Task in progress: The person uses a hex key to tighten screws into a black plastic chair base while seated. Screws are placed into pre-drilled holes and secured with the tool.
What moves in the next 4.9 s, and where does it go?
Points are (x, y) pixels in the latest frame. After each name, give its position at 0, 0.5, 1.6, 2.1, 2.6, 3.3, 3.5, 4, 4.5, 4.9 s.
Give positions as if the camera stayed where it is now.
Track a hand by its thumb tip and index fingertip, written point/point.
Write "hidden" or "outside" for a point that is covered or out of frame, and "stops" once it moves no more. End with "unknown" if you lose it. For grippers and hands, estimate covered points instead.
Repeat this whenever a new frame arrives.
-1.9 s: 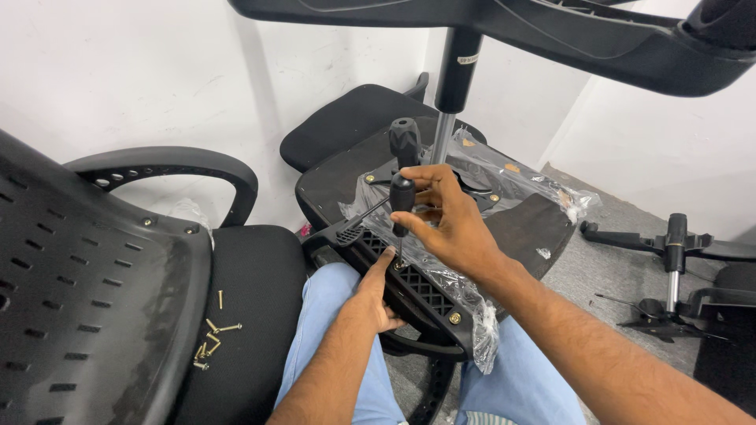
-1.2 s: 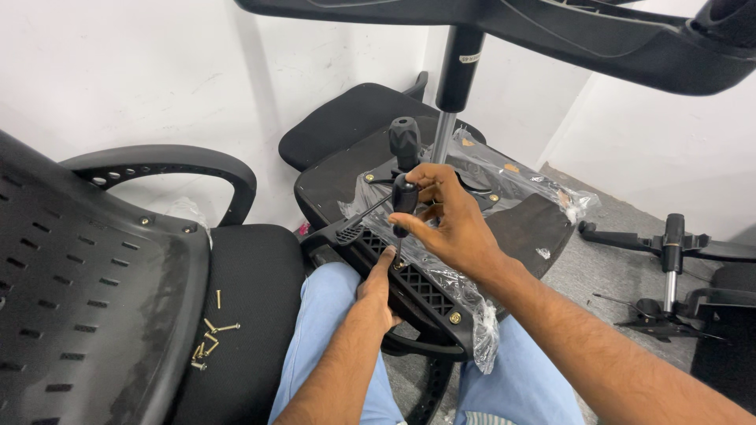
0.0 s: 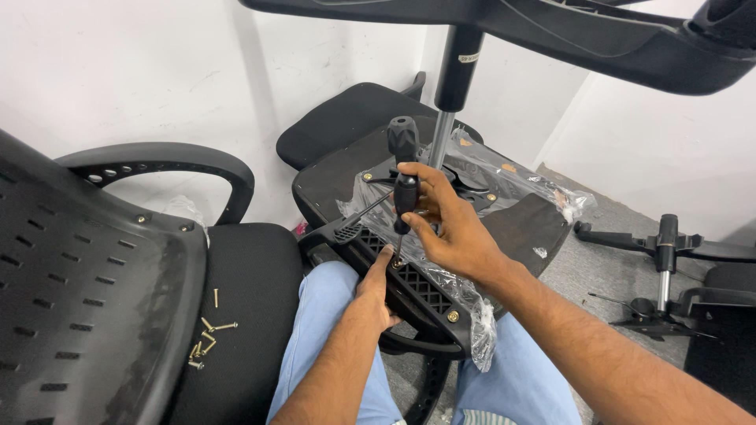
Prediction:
right hand: (406, 218)/(404, 164) (385, 221)/(395, 164) (391, 224)/(407, 176) (388, 219)/(397, 172) (396, 216)/(392, 166) (396, 226)/(391, 174) (389, 222)/(393, 171) (389, 221)/(396, 169) (397, 223)/(391, 169) (389, 222)/(385, 173)

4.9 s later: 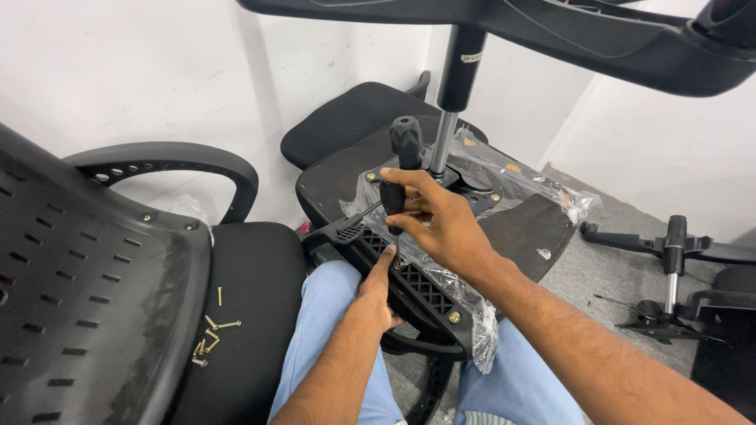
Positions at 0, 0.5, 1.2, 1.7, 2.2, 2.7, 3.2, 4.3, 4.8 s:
black-handled screwdriver: (393, 210) (403, 208) (403, 208) (406, 207) (408, 205) (399, 206) (400, 207) (397, 206) (390, 206)
right hand: (391, 222)/(388, 173) (392, 215)/(401, 170) (397, 216)/(394, 165) (401, 212)/(398, 164) (407, 209)/(400, 163) (392, 213)/(388, 164) (387, 215)/(390, 167) (386, 216)/(382, 169) (384, 216)/(375, 170)

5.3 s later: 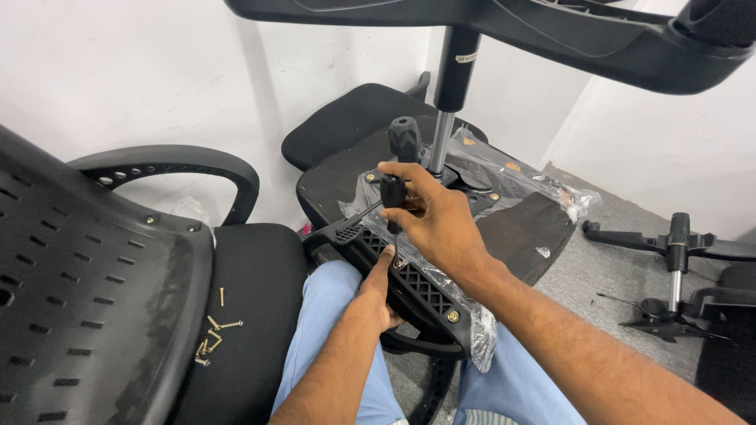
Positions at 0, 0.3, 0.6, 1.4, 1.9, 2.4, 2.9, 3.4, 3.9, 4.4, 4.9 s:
black-handled screwdriver: (393, 207) (394, 207) (414, 203) (478, 248) (481, 252) (475, 255) (460, 256) (547, 232) (563, 286) (570, 299) (589, 319)
left hand: (390, 244)/(406, 272) (390, 244)/(410, 269) (401, 260)/(408, 279) (438, 282)/(435, 289) (440, 284)/(430, 293) (440, 284)/(429, 295) (440, 286)/(432, 293) (436, 279)/(407, 277) (422, 271)/(399, 282) (422, 274)/(356, 275) (430, 260)/(367, 230)
right hand: (385, 214)/(384, 168) (385, 216)/(387, 169) (405, 212)/(412, 158) (478, 258)/(474, 204) (487, 261)/(477, 215) (477, 267)/(469, 222) (451, 270)/(450, 218) (509, 212)/(520, 206) (536, 231)/(550, 252) (540, 241)/(552, 261) (549, 258)/(563, 279)

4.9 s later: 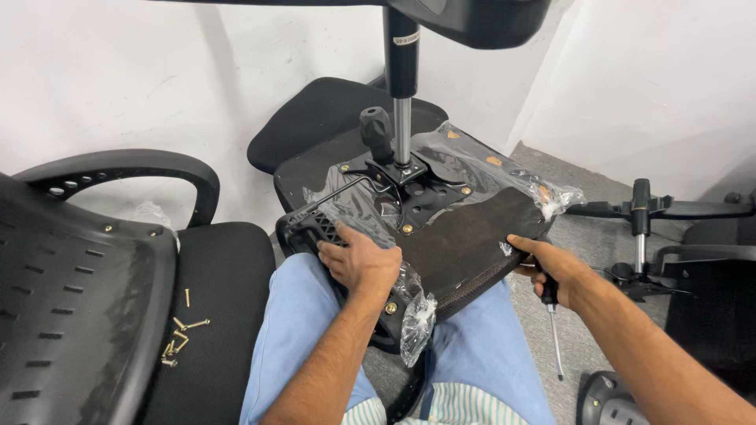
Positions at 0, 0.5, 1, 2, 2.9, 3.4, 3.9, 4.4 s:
black-handled screwdriver: (550, 297) (466, 169) (408, 166) (407, 163) (408, 171) (412, 172) (410, 170) (397, 167)
left hand: (395, 249)/(330, 222) (400, 220)/(401, 202) (408, 220)/(410, 215) stops
right hand: (511, 240)/(526, 260) (460, 163)/(470, 117) (401, 166)/(404, 125) (399, 157)/(406, 124) (401, 92)/(398, 134) (409, 93)/(416, 134) (396, 98)/(416, 140) (387, 102)/(384, 142)

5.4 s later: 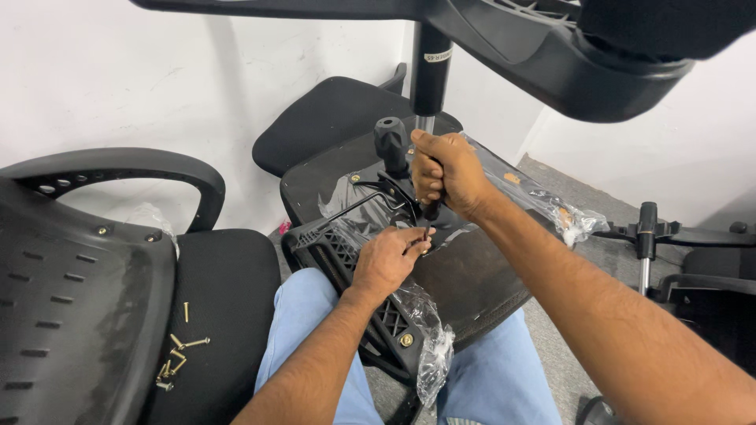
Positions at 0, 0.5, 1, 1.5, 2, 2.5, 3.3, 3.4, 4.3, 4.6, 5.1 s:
right hand: (418, 129)/(444, 173) (426, 119)/(420, 168) (414, 119)/(440, 163) (402, 128)/(402, 152) (415, 173)/(433, 145) (416, 175)/(420, 148) (418, 179)/(429, 144) (420, 179)/(429, 145) (419, 184)/(409, 147) (410, 183)/(415, 152) (417, 182)/(410, 146)

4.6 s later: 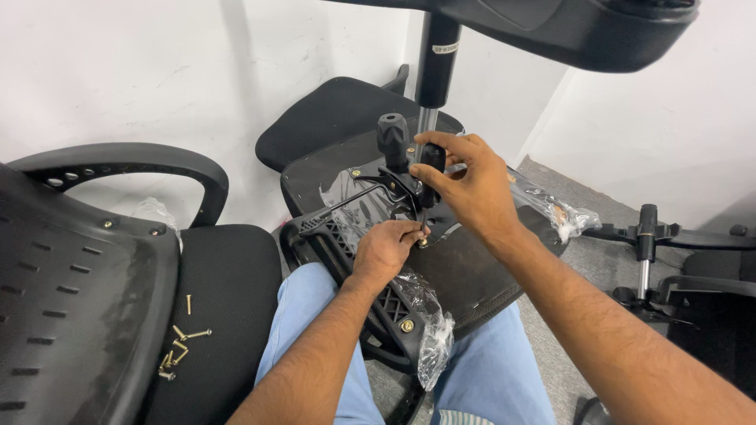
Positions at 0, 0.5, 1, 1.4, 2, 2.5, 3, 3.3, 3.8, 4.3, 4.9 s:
right hand: (413, 173)/(418, 143) (420, 172)/(414, 138) (428, 170)/(429, 132) (422, 172)/(433, 143) (424, 174)/(427, 144) (425, 179)/(436, 140) (439, 168)/(430, 134) (423, 172)/(430, 145) (433, 164)/(427, 138) (427, 180)/(424, 149) (422, 181)/(429, 150)

